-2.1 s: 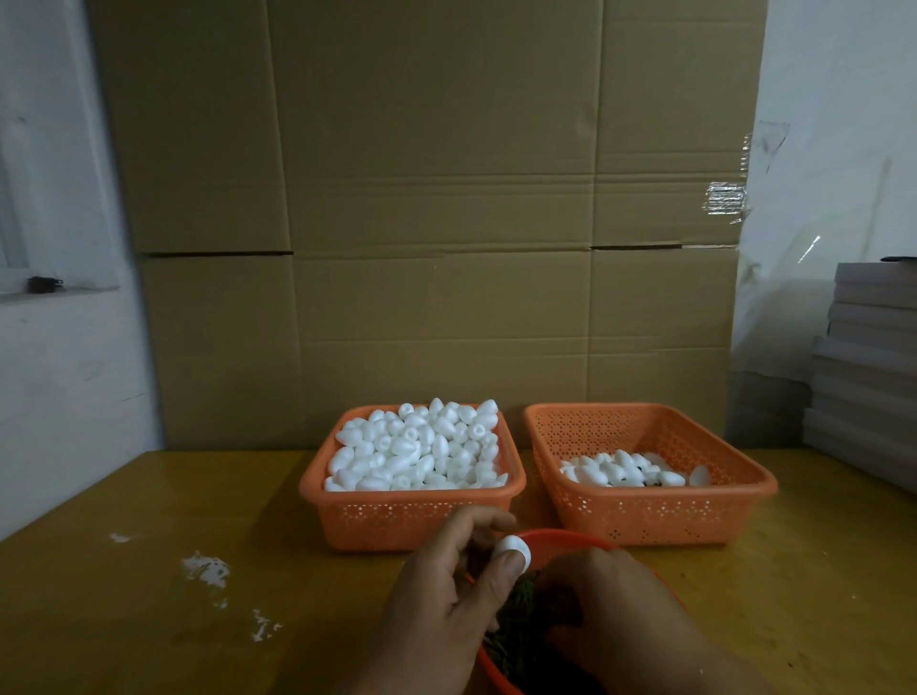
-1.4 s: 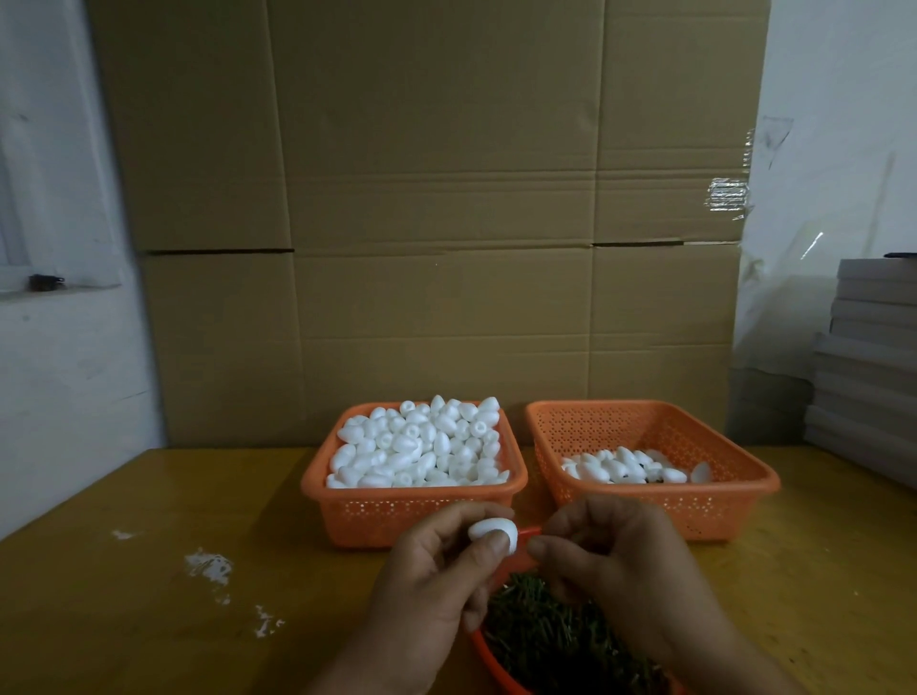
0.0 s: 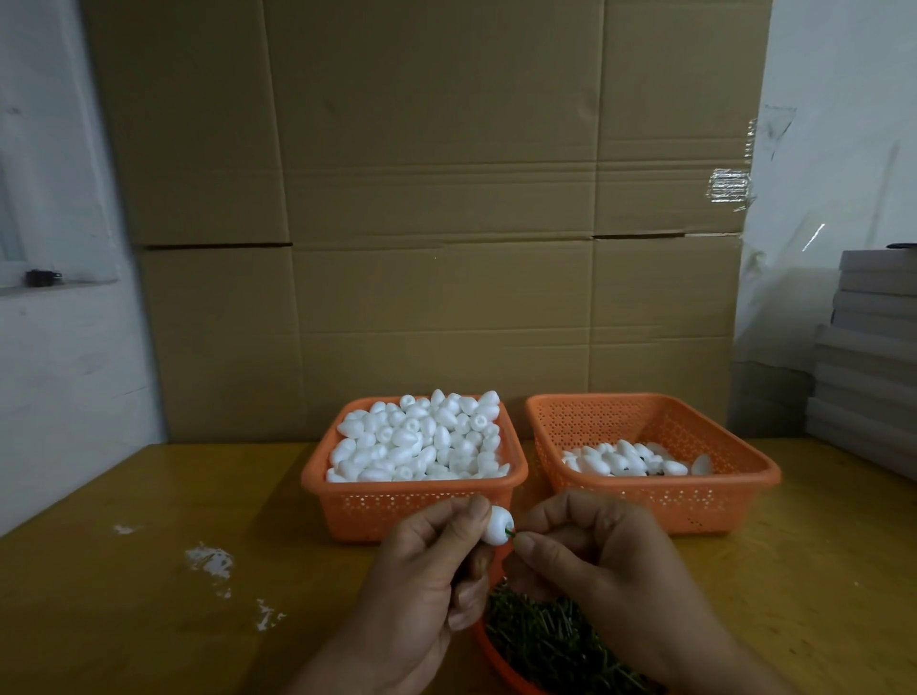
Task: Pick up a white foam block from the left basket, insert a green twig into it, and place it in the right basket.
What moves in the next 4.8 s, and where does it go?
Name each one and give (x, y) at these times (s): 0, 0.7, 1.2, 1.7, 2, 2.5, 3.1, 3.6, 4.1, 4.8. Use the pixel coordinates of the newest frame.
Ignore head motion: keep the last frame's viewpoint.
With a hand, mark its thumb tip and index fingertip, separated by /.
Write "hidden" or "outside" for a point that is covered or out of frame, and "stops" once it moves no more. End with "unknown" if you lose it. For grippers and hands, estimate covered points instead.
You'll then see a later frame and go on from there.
white foam egg-shaped block: (496, 526) (499, 525) (495, 491) (491, 497) (488, 499) (543, 448) (606, 441) hidden hidden hidden
left hand: (492, 509)/(516, 532) (498, 516)/(515, 530) (511, 509)/(516, 491) (512, 511)/(520, 519) (508, 516)/(515, 516) (518, 532)/(510, 470) (523, 538)/(522, 546) (525, 542)/(524, 554) (521, 537)/(520, 544) (437, 454)/(427, 447)
right hand: (516, 546)/(515, 546) (515, 546)/(512, 538) (507, 544)/(494, 529) (500, 548)/(487, 544) (496, 554)/(482, 550) (542, 481)/(529, 488) (606, 438)/(635, 469) (607, 448)/(631, 466) (569, 495)/(553, 503) (538, 560)/(523, 545)

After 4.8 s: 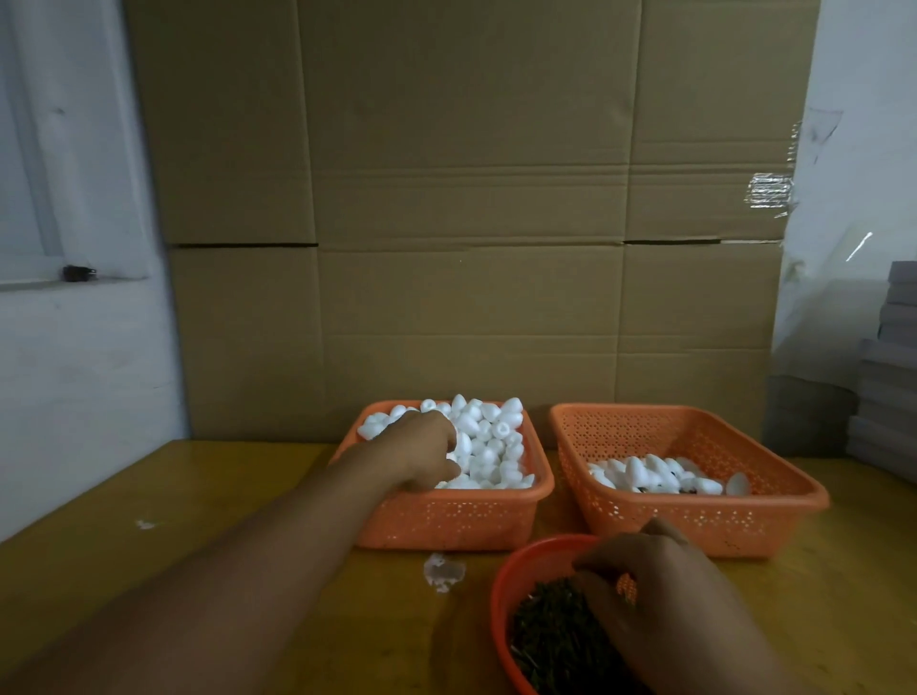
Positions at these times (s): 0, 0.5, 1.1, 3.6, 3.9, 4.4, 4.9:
white foam egg-shaped block: hidden hidden hidden (557, 585) (547, 568) (516, 551) (513, 546)
left hand: (459, 461)/(449, 454) (460, 487)/(448, 459) (458, 488)/(461, 476) (663, 522)/(659, 436) (582, 604)/(577, 554) (542, 531)/(527, 533) (515, 529)/(535, 533)
right hand: (568, 580)/(551, 563) (552, 593)/(546, 608) (557, 600)/(540, 565) (600, 630)/(576, 600) (598, 608)/(580, 598) (563, 587)/(576, 579) (548, 587)/(554, 556)

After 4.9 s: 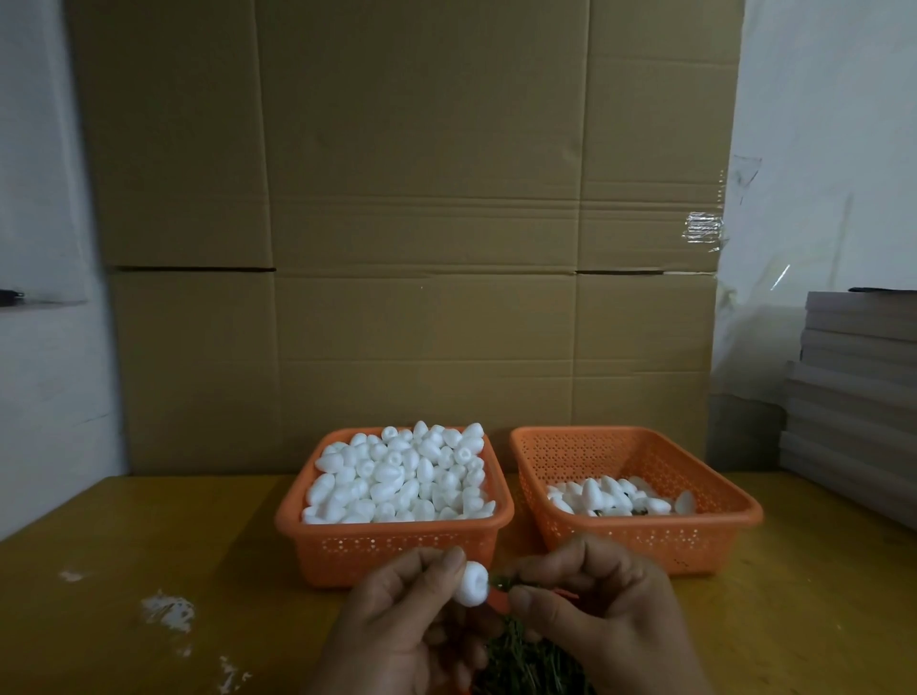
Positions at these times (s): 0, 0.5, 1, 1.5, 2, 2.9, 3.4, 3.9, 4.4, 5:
white foam egg-shaped block: (471, 583) (474, 587) (478, 591) (473, 588) (479, 567) (470, 572) (470, 575) (482, 557) (574, 458) (598, 474)
left hand: (474, 566)/(493, 567) (473, 570)/(494, 579) (481, 580)/(498, 583) (505, 605)/(485, 590) (517, 620)/(502, 556) (501, 595)/(489, 588) (492, 587)/(490, 587) (497, 583)/(519, 531) (525, 626)/(531, 577) (526, 628)/(536, 613)
right hand: (506, 624)/(512, 591) (497, 612)/(504, 585) (500, 606)/(505, 591) (495, 614)/(496, 613) (488, 606)/(482, 602) (465, 623)/(464, 620) (467, 632)/(454, 643) (462, 632)/(468, 624) (579, 485)/(573, 485) (604, 476)/(625, 494)

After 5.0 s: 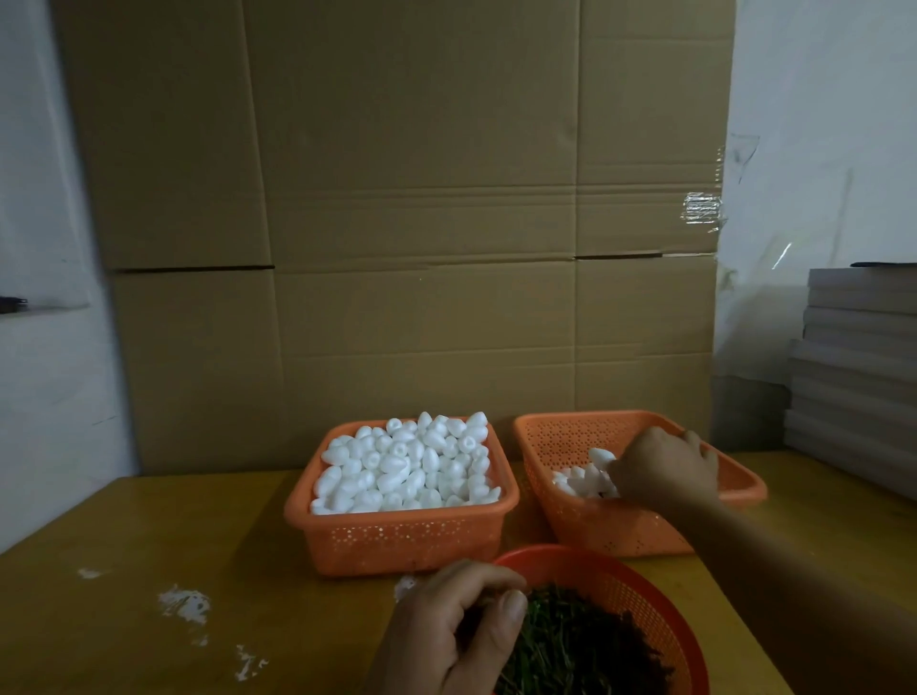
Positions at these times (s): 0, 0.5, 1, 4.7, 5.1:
left hand: (531, 603)/(541, 590) (534, 596)/(538, 584) (511, 573)/(512, 569) unknown
right hand: (608, 459)/(629, 476) (609, 445)/(615, 486) (554, 503)/(561, 562) unknown

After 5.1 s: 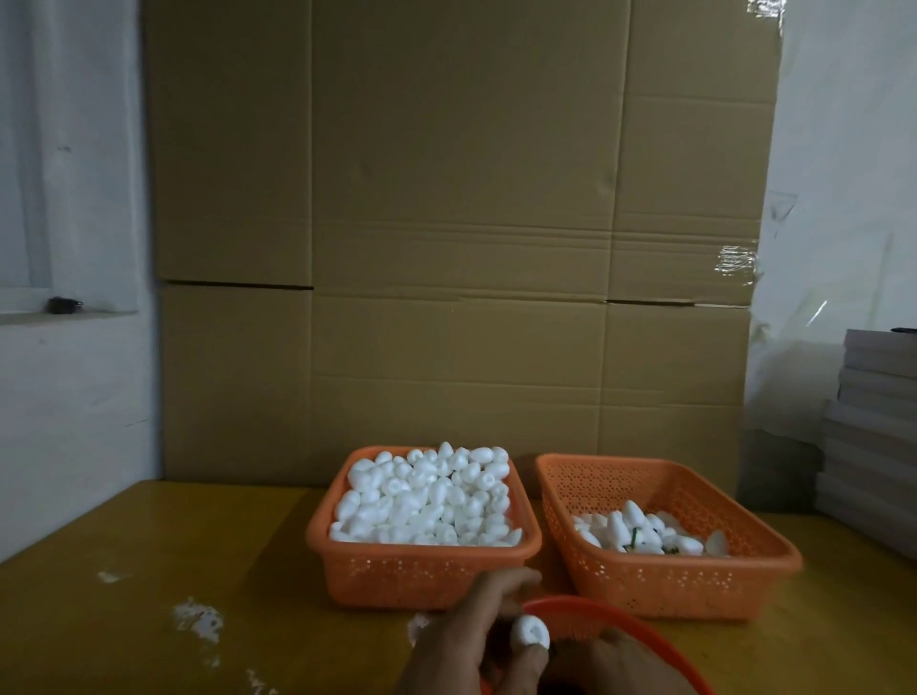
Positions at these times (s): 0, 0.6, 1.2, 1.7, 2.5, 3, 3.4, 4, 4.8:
white foam egg-shaped block: hidden (532, 609) (496, 593) (497, 594) (510, 614) (505, 595) (505, 594) (498, 592) (593, 489)
small green twig: hidden hidden hidden (521, 602) (523, 621) hidden hidden hidden hidden

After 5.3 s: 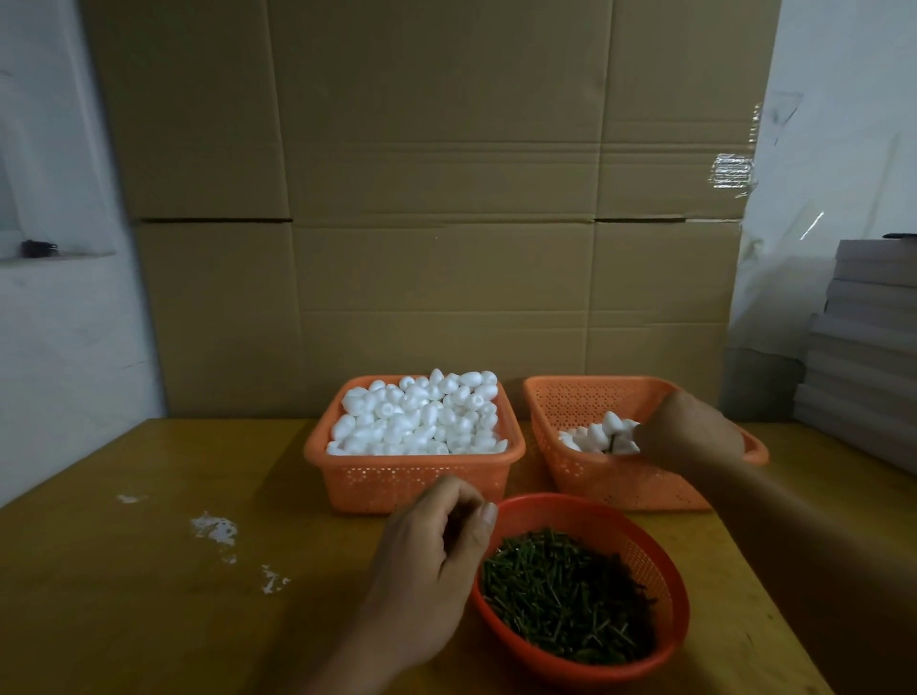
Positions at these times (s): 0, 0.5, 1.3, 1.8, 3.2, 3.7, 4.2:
white foam egg-shaped block: hidden hidden hidden hidden (493, 503) (496, 489) (481, 487)
left hand: (497, 503)/(493, 525) (462, 470)/(471, 524) (447, 448)/(462, 417) (449, 451)/(457, 429) (490, 488)/(516, 482) (501, 496)/(523, 478) (472, 473)/(495, 480)
right hand: (643, 428)/(655, 439) (616, 434)/(601, 449) (552, 513)/(564, 418) (550, 519)/(557, 428) (507, 588)/(521, 591) (517, 562)/(528, 575) (542, 521)/(567, 559)

